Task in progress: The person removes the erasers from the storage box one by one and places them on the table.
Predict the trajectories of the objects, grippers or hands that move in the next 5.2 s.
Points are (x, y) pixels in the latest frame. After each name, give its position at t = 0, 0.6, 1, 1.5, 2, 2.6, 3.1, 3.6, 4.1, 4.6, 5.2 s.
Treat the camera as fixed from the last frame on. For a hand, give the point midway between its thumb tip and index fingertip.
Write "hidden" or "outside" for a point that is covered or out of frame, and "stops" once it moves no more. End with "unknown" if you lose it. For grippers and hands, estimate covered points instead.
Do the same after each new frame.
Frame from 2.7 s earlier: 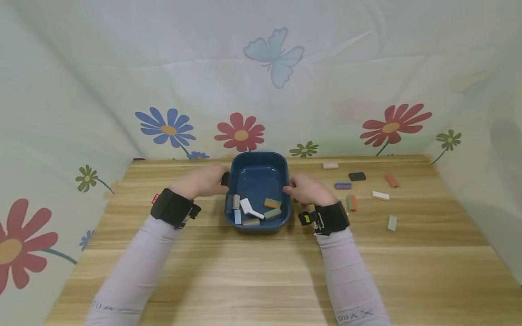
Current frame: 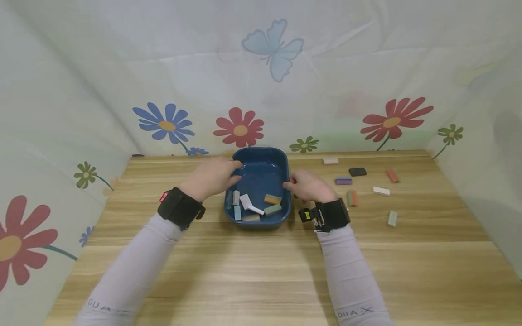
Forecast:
orange and green eraser: (273, 199) hidden hidden hidden hidden (235, 183) (223, 187) (209, 187) (180, 186) (184, 194) (183, 195)
left hand: (246, 175) (282, 198) (279, 199) (278, 199) (279, 198) (241, 184) (225, 190) (210, 190) (183, 185) (184, 189) (198, 182)

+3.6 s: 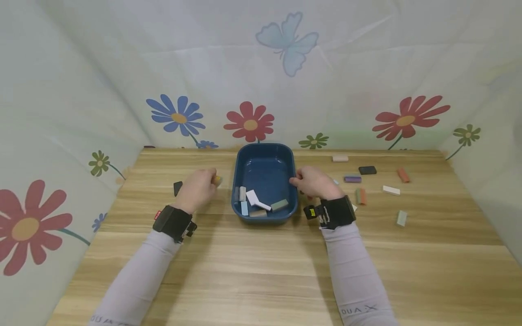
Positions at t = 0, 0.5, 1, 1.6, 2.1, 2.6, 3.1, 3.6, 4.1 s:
orange and green eraser: (218, 180) (189, 178) (194, 187) stops
white eraser with a small mark: (263, 206) (263, 206) (263, 206) (263, 206) (263, 206) hidden hidden hidden (241, 181)
left hand: (219, 184) (192, 177) (193, 182) (207, 175) (249, 177) (271, 202) (272, 204) (267, 195) (245, 178)

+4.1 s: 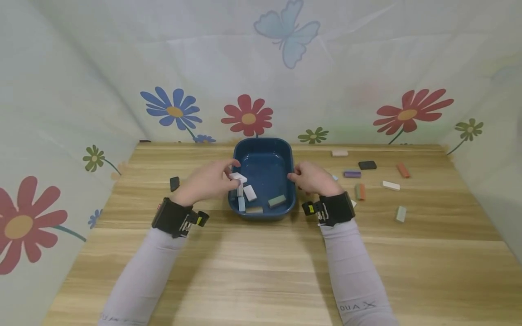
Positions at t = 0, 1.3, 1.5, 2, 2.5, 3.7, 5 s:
white eraser with a small mark: (239, 177) (155, 192) stops
left hand: (243, 174) (163, 189) (163, 193) (163, 195) (163, 193) (285, 199) (280, 193)

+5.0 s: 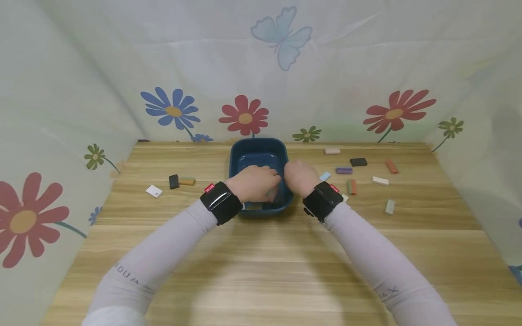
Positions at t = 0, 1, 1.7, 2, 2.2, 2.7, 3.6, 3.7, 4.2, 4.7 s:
green and salmon eraser: (272, 194) (169, 184) (158, 205) stops
left hand: (276, 189) (178, 187) (166, 204) (165, 205) (166, 205) (168, 197) (256, 188) stops

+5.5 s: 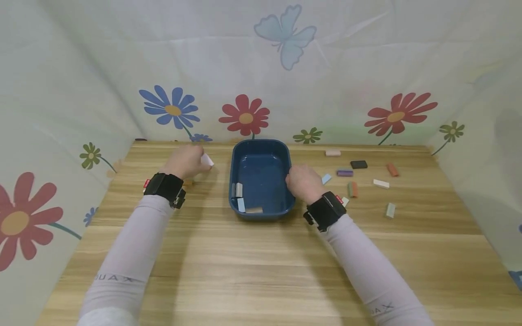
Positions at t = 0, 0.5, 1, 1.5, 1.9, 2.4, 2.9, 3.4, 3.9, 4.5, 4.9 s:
gray and white eraser: (239, 190) (239, 190) (239, 190) (239, 190) (239, 190) hidden hidden hidden (240, 171) (192, 209) (192, 215)
left hand: (214, 163) (207, 170) (205, 170) (221, 158) (245, 170) (246, 180) (246, 184) (247, 185) (243, 179) (199, 209) (198, 219)

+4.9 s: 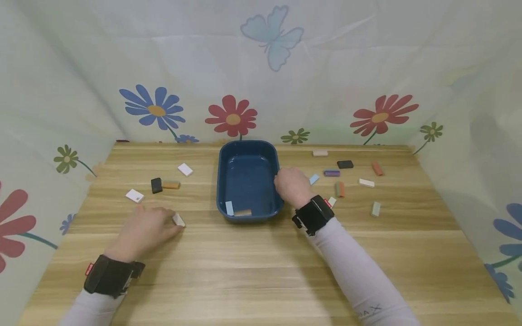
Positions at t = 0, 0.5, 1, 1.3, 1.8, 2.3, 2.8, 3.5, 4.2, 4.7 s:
light blue eraser: (229, 208) (229, 208) (229, 208) (229, 208) hidden hidden hidden (224, 180) hidden hidden
left hand: (185, 223) (185, 221) (217, 198) (238, 200) (238, 206) (238, 206) (237, 206) (232, 181) (176, 161) (178, 168)

